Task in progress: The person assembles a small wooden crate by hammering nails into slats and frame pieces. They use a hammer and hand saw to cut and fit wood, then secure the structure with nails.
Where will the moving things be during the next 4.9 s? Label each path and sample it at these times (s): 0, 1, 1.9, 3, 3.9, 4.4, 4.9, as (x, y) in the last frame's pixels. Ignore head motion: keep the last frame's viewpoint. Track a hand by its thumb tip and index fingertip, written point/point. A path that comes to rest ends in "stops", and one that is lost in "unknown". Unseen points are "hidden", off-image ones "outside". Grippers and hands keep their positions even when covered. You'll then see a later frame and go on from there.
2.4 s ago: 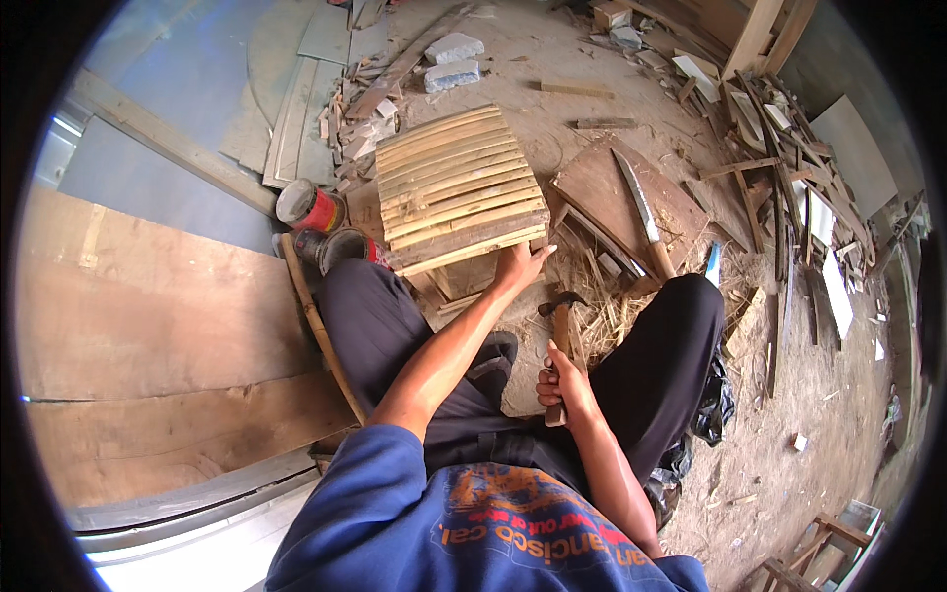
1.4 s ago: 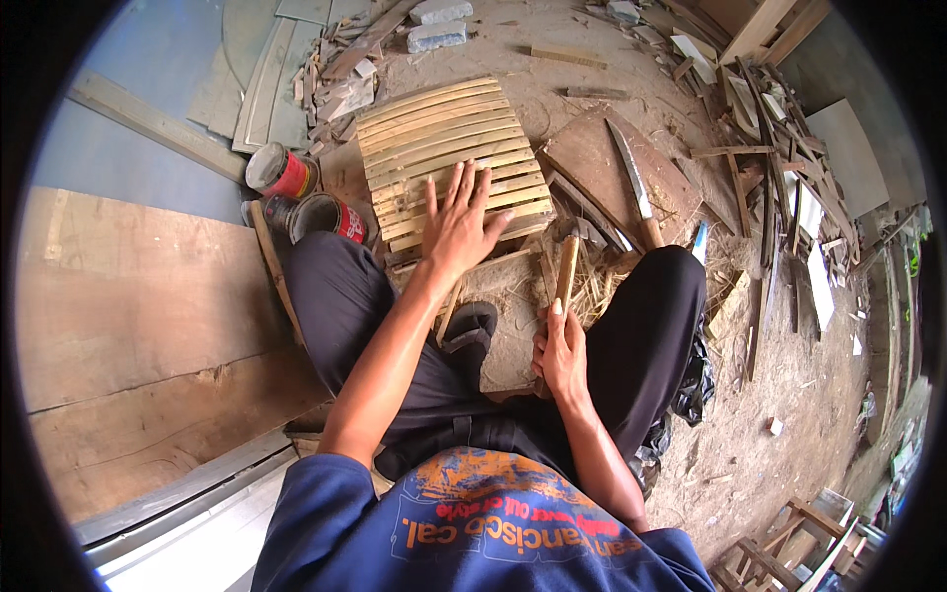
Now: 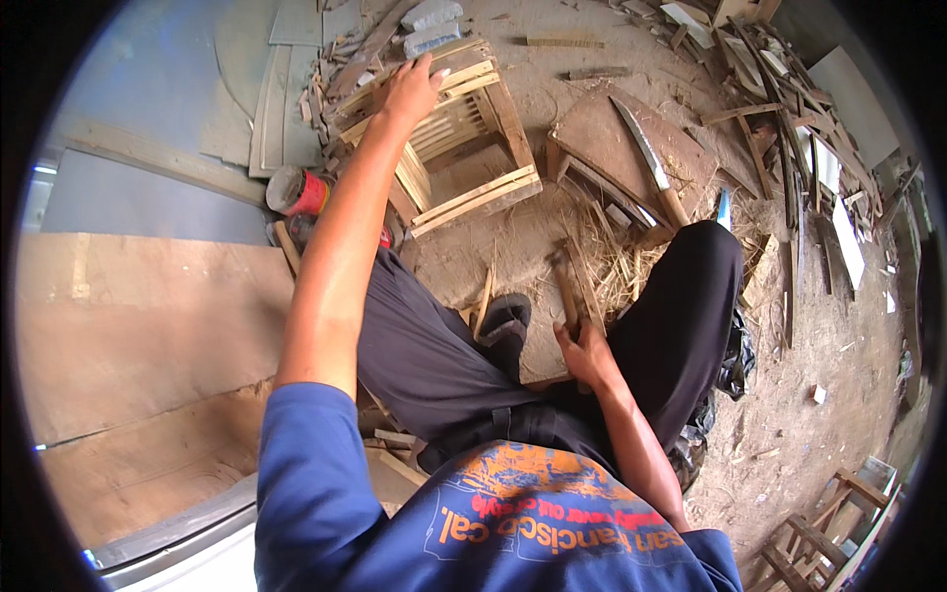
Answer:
slatted wooden crate: (441, 145) (450, 132) (456, 152) (457, 175) (456, 159) (456, 136) (454, 131)
claw hammer with wooden handle: (570, 311) (573, 339) hidden (564, 353) stops
flat brown wooden strip: (586, 281) (586, 281) (586, 281) (586, 281) (581, 287) (495, 223) (526, 215)
left hand: (462, 78)/(436, 51) (426, 93)/(426, 45) (441, 147)/(441, 94) (424, 200)/(365, 206) (416, 166)/(364, 160) (410, 142)/(355, 147) (471, 195)/(462, 171)
right hand: (556, 324)/(570, 333) (559, 367)/(560, 363) (502, 212)/(536, 224) (537, 103)/(551, 93) (570, 288)/(582, 276) (486, 225)/(510, 219) (512, 223)/(533, 227)

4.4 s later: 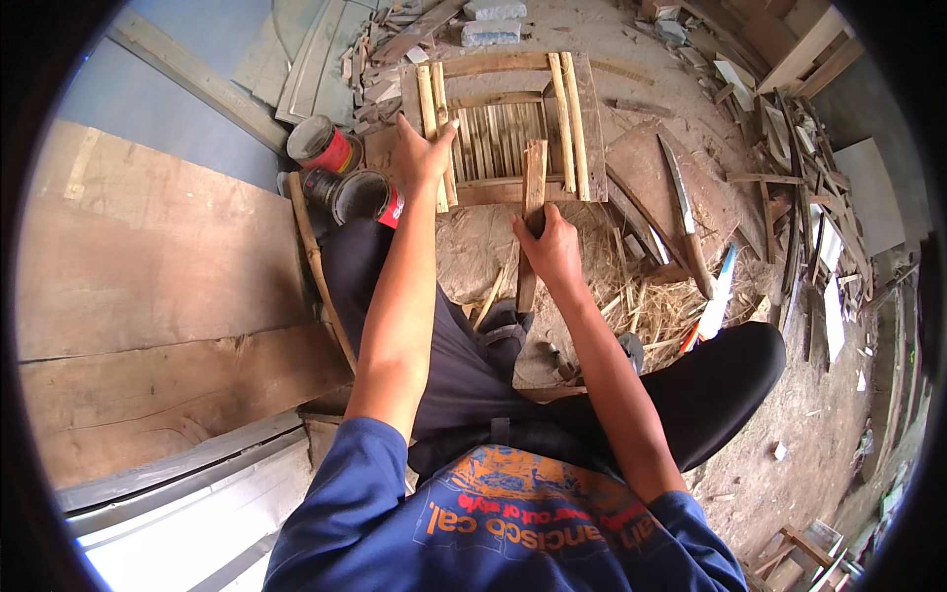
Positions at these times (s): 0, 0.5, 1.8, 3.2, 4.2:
slatted wooden crate: (503, 130) (504, 125) (503, 127) (503, 142) (504, 162)
flat brown wooden strip: (531, 225) (559, 224) hidden (605, 301) hidden
left hand: (457, 124)/(397, 115) (505, 192)/(501, 167) (422, 144)/(417, 151) (417, 168)/(417, 176) (432, 164)/(410, 170)
right hand: (517, 225)/(540, 225) (540, 229)/(557, 237) (531, 182)/(521, 187) (622, 211)/(616, 211) (596, 205)/(610, 198)

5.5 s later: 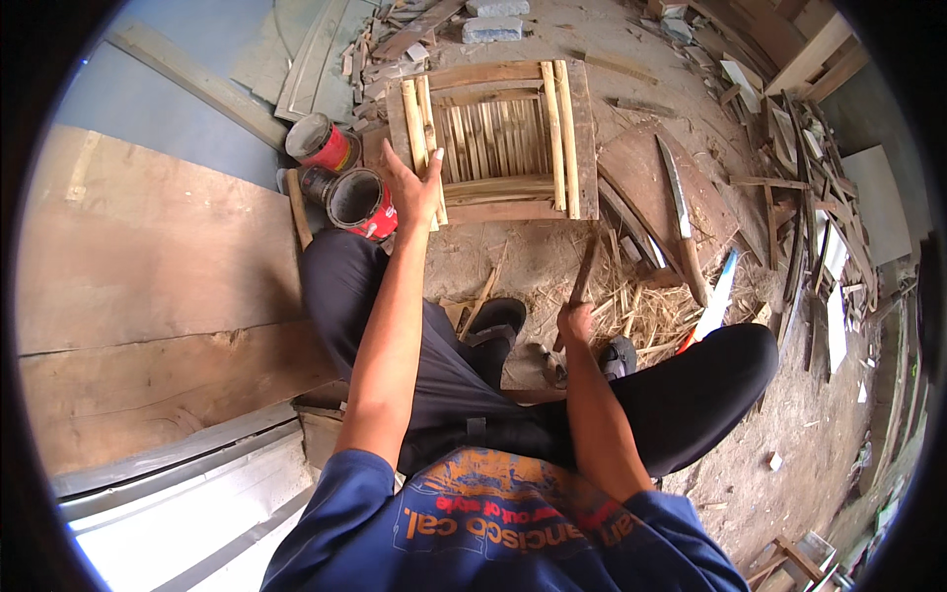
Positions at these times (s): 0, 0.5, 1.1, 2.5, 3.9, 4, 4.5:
flat brown wooden strip: (579, 289) (528, 226) (524, 222) (524, 207) stops
left hand: (442, 152)/(382, 142) (440, 147)/(378, 138) (520, 188)/(503, 196) (526, 204)/(506, 194) (529, 197)/(507, 186) stops
right hand: (566, 301)/(581, 305) (521, 263)/(540, 247) (515, 263)/(535, 243) (514, 237)/(524, 224) (528, 228)/(530, 216) stops

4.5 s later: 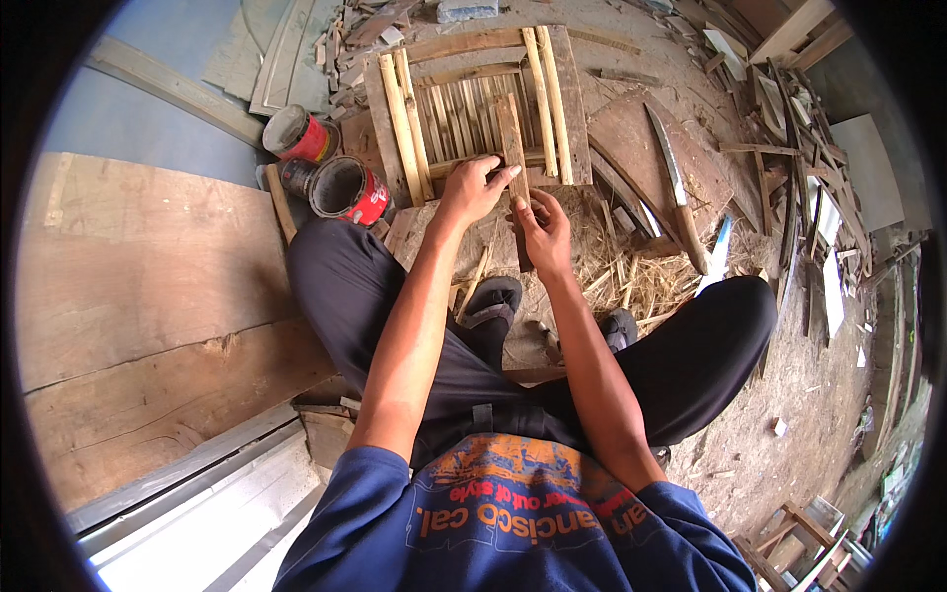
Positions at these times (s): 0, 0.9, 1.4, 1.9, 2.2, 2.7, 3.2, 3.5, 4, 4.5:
flat brown wooden strip: (518, 182) (521, 180) (530, 167) (536, 160) (533, 158) (535, 158) (536, 159) (535, 160) (533, 160) (530, 154)
left hand: (518, 171)/(495, 169) (520, 167)/(498, 162) (521, 168)/(503, 150) (524, 165)/(501, 150) (532, 167)/(512, 151) (537, 159)/(510, 150) (540, 159)/(506, 143) stops
right hand: (521, 201)/(523, 192) (517, 202)/(525, 195) (518, 206)/(538, 196) (527, 200)/(542, 197) (526, 197)/(540, 189) (527, 199)/(538, 196) (525, 200)/(546, 196) (520, 214)/(539, 220) (519, 212)/(534, 218) (525, 199)/(539, 200)

